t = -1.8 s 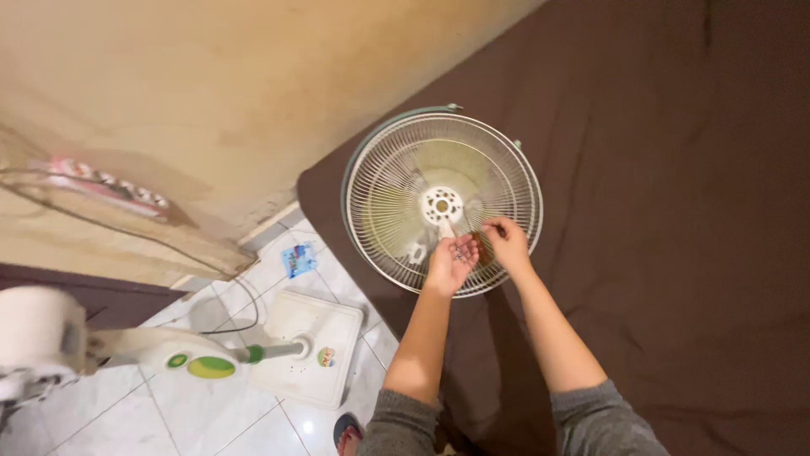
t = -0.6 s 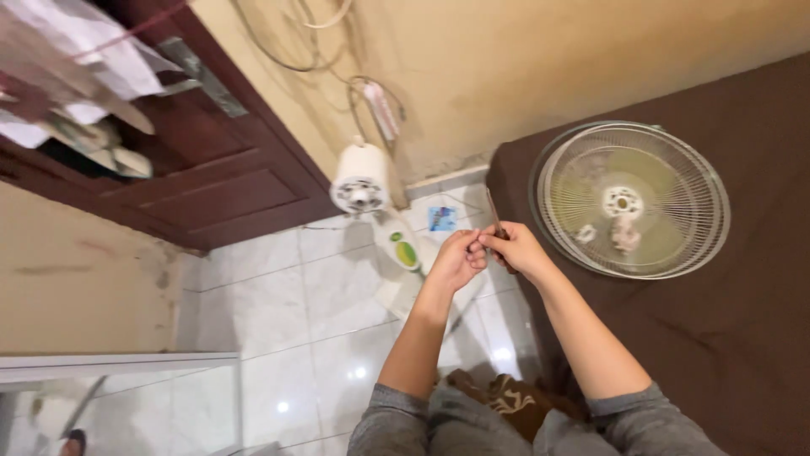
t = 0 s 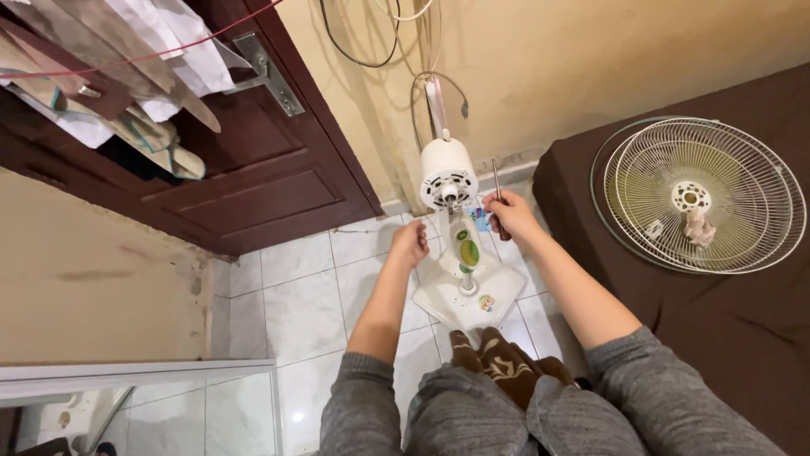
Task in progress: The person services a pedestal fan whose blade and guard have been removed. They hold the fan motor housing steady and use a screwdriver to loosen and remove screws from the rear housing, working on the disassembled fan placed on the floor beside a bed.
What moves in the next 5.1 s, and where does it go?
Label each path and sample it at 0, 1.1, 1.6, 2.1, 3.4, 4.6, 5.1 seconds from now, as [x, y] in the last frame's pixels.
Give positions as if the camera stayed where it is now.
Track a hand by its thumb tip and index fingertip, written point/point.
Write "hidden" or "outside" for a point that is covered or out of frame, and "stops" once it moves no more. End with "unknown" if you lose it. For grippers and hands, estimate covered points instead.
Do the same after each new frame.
brown-handled screwdriver: [500, 203] [491, 157] [484, 167] [484, 166] [479, 167] [487, 169] [500, 163]
left hand: [421, 215]/[426, 223] [447, 174]/[433, 181] [451, 173]/[438, 179] [451, 175]/[435, 173] [449, 169]/[437, 178] [447, 171]/[434, 168] [449, 171]/[439, 175]
right hand: [489, 204]/[486, 204] [477, 175]/[487, 162] [473, 177]/[478, 174] [474, 175]/[478, 174] [468, 177]/[475, 174] [478, 175]/[484, 172] [492, 171]/[493, 164]

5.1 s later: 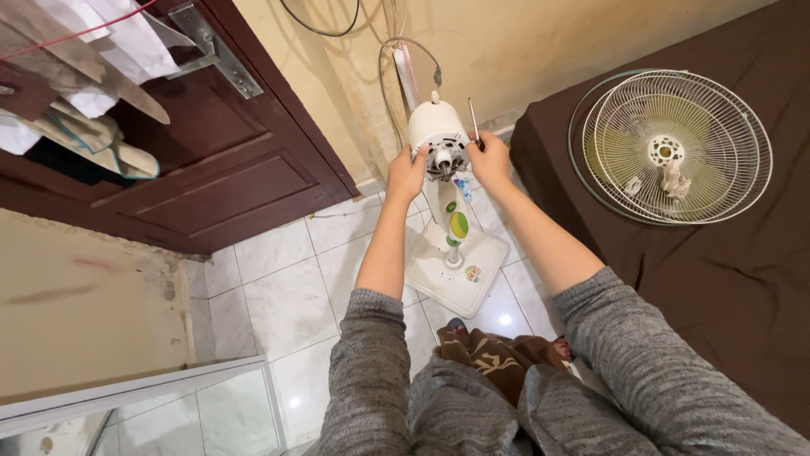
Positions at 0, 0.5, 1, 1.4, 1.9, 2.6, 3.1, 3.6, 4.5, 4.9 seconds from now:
brown-handled screwdriver: [477, 132] [478, 131] [475, 128] [480, 127] [447, 137] [452, 131] [460, 131] [460, 174] [452, 167] [455, 168]
left hand: [426, 144]/[414, 150] [428, 143]/[416, 153] [424, 142]/[413, 148] [425, 141]/[413, 148] [429, 142]/[418, 150] [431, 142]/[420, 151] [442, 149]/[418, 152] [442, 148]/[418, 152] [437, 145]/[417, 150] [435, 142]/[414, 151]
right hand: [470, 141]/[470, 134] [470, 138]/[471, 131] [466, 137]/[468, 130] [471, 135]/[474, 133] [443, 147]/[447, 144] [445, 146]/[458, 148] [445, 139]/[454, 144] [464, 190]/[460, 166] [454, 172]/[451, 161] [449, 166]/[452, 168]

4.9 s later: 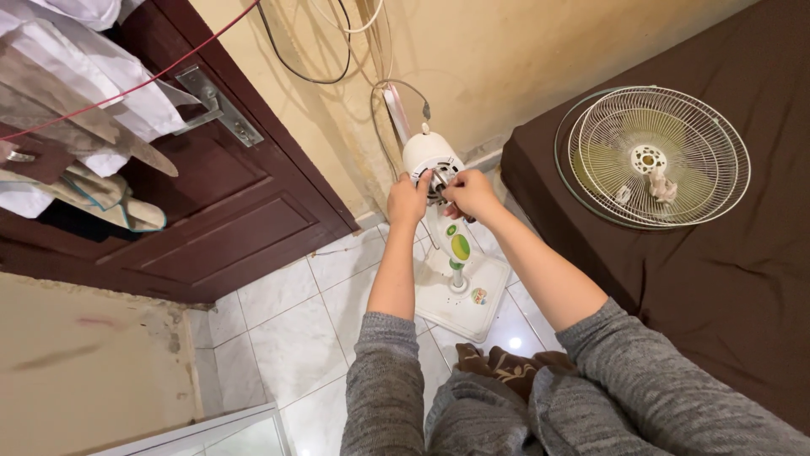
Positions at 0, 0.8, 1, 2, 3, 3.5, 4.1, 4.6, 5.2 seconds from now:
left hand: [429, 171]/[410, 181] [429, 169]/[414, 179] [431, 169]/[415, 180] [429, 171]/[412, 181] [429, 173]/[412, 182] [429, 174]/[411, 183] [430, 174]/[414, 185] [431, 205]/[440, 231] [455, 210]/[462, 223]
right hand: [445, 193]/[448, 194] [445, 182]/[443, 183] [447, 185]/[444, 182] [439, 181]/[442, 186] [437, 176]/[435, 182] [436, 182]/[441, 187] [438, 172]/[434, 182] [433, 170]/[427, 181] [446, 200]/[453, 204]

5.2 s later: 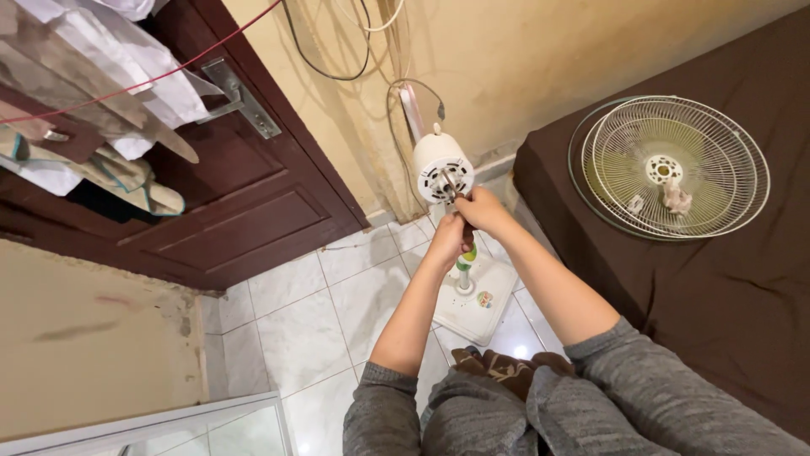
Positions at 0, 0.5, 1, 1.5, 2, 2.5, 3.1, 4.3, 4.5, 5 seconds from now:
brown-handled screwdriver: [459, 206] [453, 195] [459, 192] [462, 186] [462, 189] [464, 196] [460, 204] stops
left hand: [465, 210]/[471, 223] [428, 171]/[419, 154] [434, 166]/[423, 157] [438, 161]/[427, 161] stops
right hand: [457, 200]/[463, 205] [452, 201]/[464, 193] [460, 204]/[468, 198] [459, 194]/[466, 187] [449, 198]/[465, 189] [461, 196]/[459, 202] [462, 190]/[461, 191] [457, 199]/[468, 199] [463, 192]/[460, 202] [457, 201]/[467, 205]

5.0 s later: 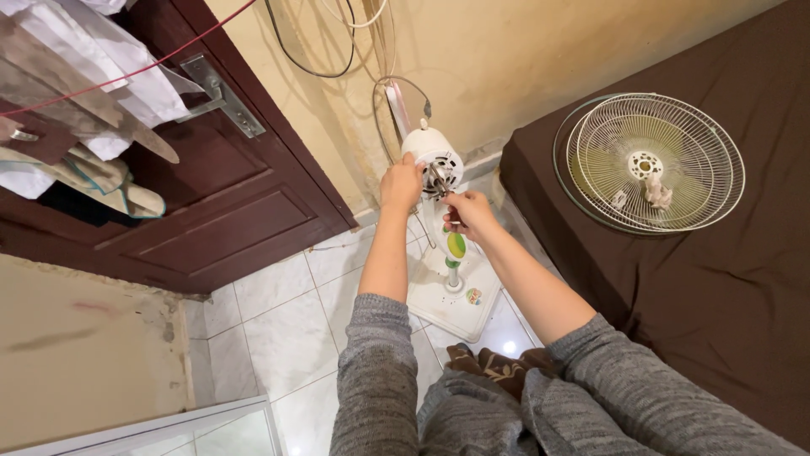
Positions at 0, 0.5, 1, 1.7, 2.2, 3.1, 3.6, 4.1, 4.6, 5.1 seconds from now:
brown-handled screwdriver: [451, 205] [448, 199] [448, 201] [444, 185] [442, 181] [454, 188] [446, 185] [445, 183] [448, 183] [443, 177]
right hand: [445, 199]/[454, 202] [437, 197]/[448, 199] [443, 186]/[445, 202] [443, 183]/[444, 180] [441, 188]/[446, 176] [453, 190]/[453, 190] [445, 194]/[444, 179] [447, 192]/[444, 180] [447, 192]/[446, 176] [446, 181]/[445, 177]

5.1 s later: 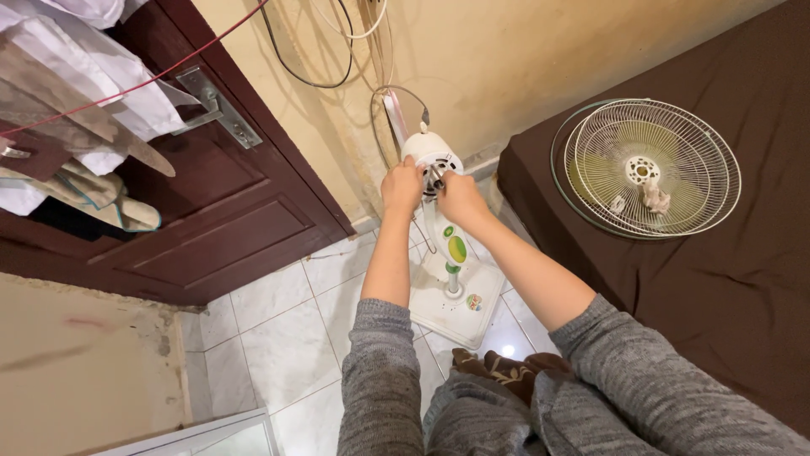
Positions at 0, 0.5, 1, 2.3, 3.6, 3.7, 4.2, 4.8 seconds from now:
brown-handled screwdriver: [442, 185] [452, 194] [445, 178] [438, 192] [450, 201] [451, 200] [446, 205] [436, 189]

